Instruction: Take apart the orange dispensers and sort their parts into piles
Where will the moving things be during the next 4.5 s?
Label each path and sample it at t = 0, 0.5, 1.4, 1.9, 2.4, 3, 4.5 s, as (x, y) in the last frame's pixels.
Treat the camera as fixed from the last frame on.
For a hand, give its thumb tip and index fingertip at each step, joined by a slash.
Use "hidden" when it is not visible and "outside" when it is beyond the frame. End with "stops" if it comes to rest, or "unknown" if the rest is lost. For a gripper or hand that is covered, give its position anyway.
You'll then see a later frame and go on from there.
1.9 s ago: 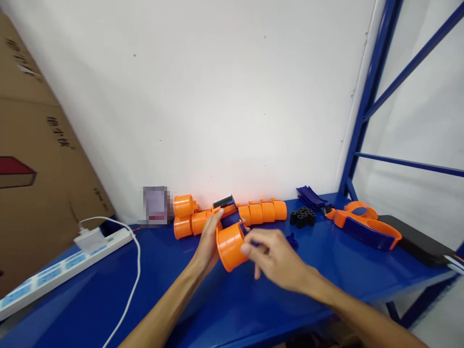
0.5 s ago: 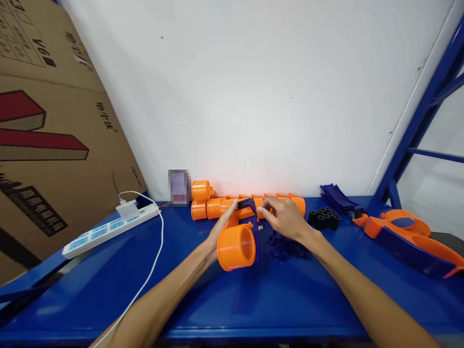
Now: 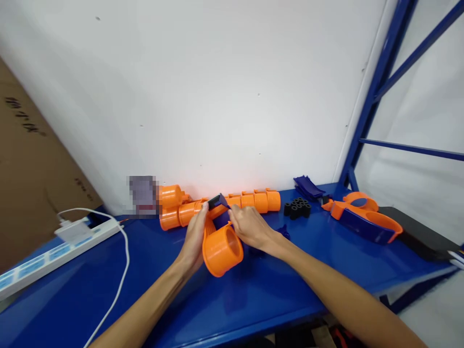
orange tape dispenser body: (221, 246) (227, 245) (205, 240) (226, 251) (229, 254) (232, 257) (231, 242)
curved blue cover: (226, 205) (228, 204) (271, 202) (315, 244) stops
black roller: (215, 201) (217, 201) (193, 201) (222, 208) (224, 209) (224, 208) (252, 193)
small blue clip: hidden hidden (202, 196) (229, 208) (231, 209) (234, 207) hidden
left hand: (209, 202)/(215, 203) (214, 202)/(218, 205) (187, 197)/(201, 198) (218, 207)/(224, 212) (224, 208)/(227, 216) (221, 208)/(220, 215) (228, 215)/(227, 213)
right hand: (229, 212)/(231, 217) (230, 211)/(230, 220) (268, 196)/(269, 201) (316, 215)/(314, 215) (233, 213)/(235, 212) (239, 208)/(239, 208) (258, 198)/(260, 195)

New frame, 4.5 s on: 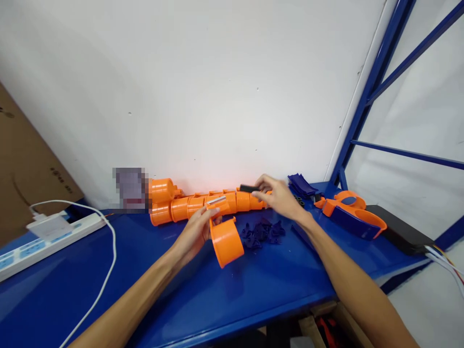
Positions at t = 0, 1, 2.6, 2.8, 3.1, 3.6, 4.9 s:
orange tape dispenser body: (225, 238) (226, 237) (165, 221) (182, 220) (185, 222) (185, 222) (203, 203)
small metal blade: (217, 200) (216, 199) (240, 220) (222, 230) (220, 242) (222, 241) hidden
left hand: (223, 210)/(222, 208) (221, 207)/(221, 205) (179, 183)/(177, 192) (180, 184)/(177, 195) (183, 185)/(175, 200) (181, 184)/(174, 199) (175, 182)/(192, 192)
right hand: (254, 194)/(256, 191) (278, 205)/(275, 203) (244, 230)/(253, 228) (229, 237)/(232, 238) (220, 240)/(226, 242) (225, 247)/(222, 239) (206, 214)/(220, 220)

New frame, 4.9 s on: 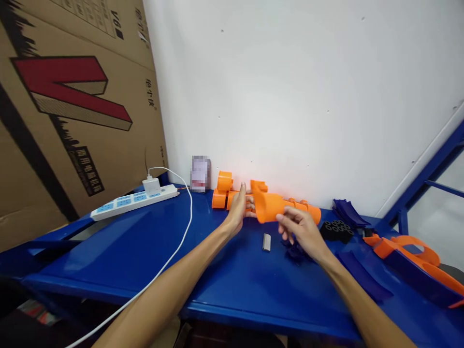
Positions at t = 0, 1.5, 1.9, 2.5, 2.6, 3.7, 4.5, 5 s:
orange tape dispenser body: (267, 204) (239, 184) stops
orange tape dispenser body: (420, 265) (420, 265) (420, 265) (410, 264) (426, 268) hidden (260, 236) (254, 238)
curved blue cover: (420, 280) (420, 280) (420, 280) (411, 276) (422, 279) (267, 204) (270, 211) (275, 212)
right hand: (275, 215)/(280, 223) (259, 177)/(257, 181) (387, 195)/(373, 197) (439, 294)/(436, 294) (444, 293)/(442, 292) (272, 201)/(268, 207) (269, 213)/(269, 217) (267, 223)/(267, 230)

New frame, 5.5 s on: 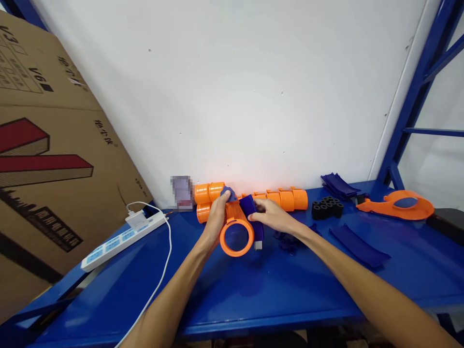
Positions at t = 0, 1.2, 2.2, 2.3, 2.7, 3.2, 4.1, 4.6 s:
orange tape dispenser body: (236, 232) (239, 229) (245, 239) (244, 239) (247, 242) (255, 245) (248, 253) (239, 250)
curved blue cover: (251, 214) (368, 237) (353, 235) (352, 233) (364, 236) stops
small blue clip: (228, 193) (227, 193) (239, 199) (239, 200) (246, 202) (256, 204) (259, 209) (266, 203)
left hand: (230, 191)/(234, 197) (225, 190)/(241, 198) (238, 195)/(253, 203) (239, 196)/(254, 205) (242, 195)/(260, 208) (248, 200)/(252, 212) (254, 204)/(249, 219) (246, 201)/(245, 218)
right hand: (249, 217)/(246, 215) (350, 216)/(372, 225) (355, 249)/(360, 242) (357, 246)/(363, 242) (273, 212)/(274, 208) (251, 208)/(255, 202) (255, 214)/(261, 212) (266, 201)/(266, 202)

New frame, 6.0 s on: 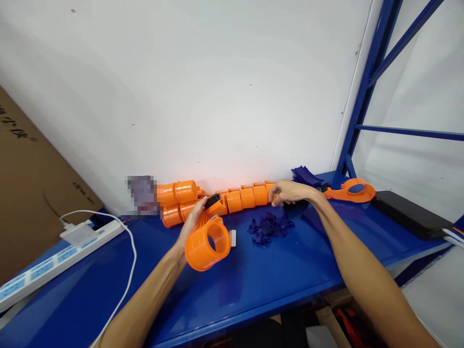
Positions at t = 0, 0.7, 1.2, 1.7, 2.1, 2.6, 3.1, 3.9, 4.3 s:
orange tape dispenser body: hidden (216, 239) (214, 240) (214, 241) (218, 246) (217, 264) (199, 252) (194, 229) (194, 230)
small metal blade: hidden (216, 199) (214, 198) (215, 197) (220, 199) (235, 212) (234, 213) (230, 237) (230, 238)
right hand: (274, 203)/(272, 205) (253, 186)/(257, 183) (310, 180)/(313, 177) (313, 198)/(310, 196) (312, 181)/(308, 181) (236, 215)/(241, 218) (238, 222)/(247, 222) (231, 232)/(233, 230) (233, 238)/(232, 238)

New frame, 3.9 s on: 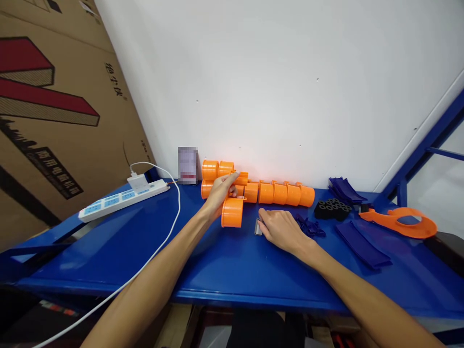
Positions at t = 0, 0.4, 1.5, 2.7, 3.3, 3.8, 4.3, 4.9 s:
orange tape dispenser body: (233, 209) (233, 209) (246, 210) (240, 172) stops
orange tape dispenser: (401, 222) (401, 222) (401, 222) (401, 222) (401, 222) (401, 222) (395, 223) (365, 188)
left hand: (244, 171)/(232, 183) (244, 172)/(232, 183) (240, 170)/(243, 186) (195, 158)/(207, 167) (214, 164)/(224, 173) (231, 174)/(237, 180) (243, 186)/(245, 190) (266, 197)/(264, 191)
right hand: (261, 222)/(261, 221) (262, 228)/(260, 227) (249, 221)/(258, 229) (246, 165)/(245, 170) outside/(460, 190) outside (406, 223)/(402, 214) (377, 187)/(385, 190)

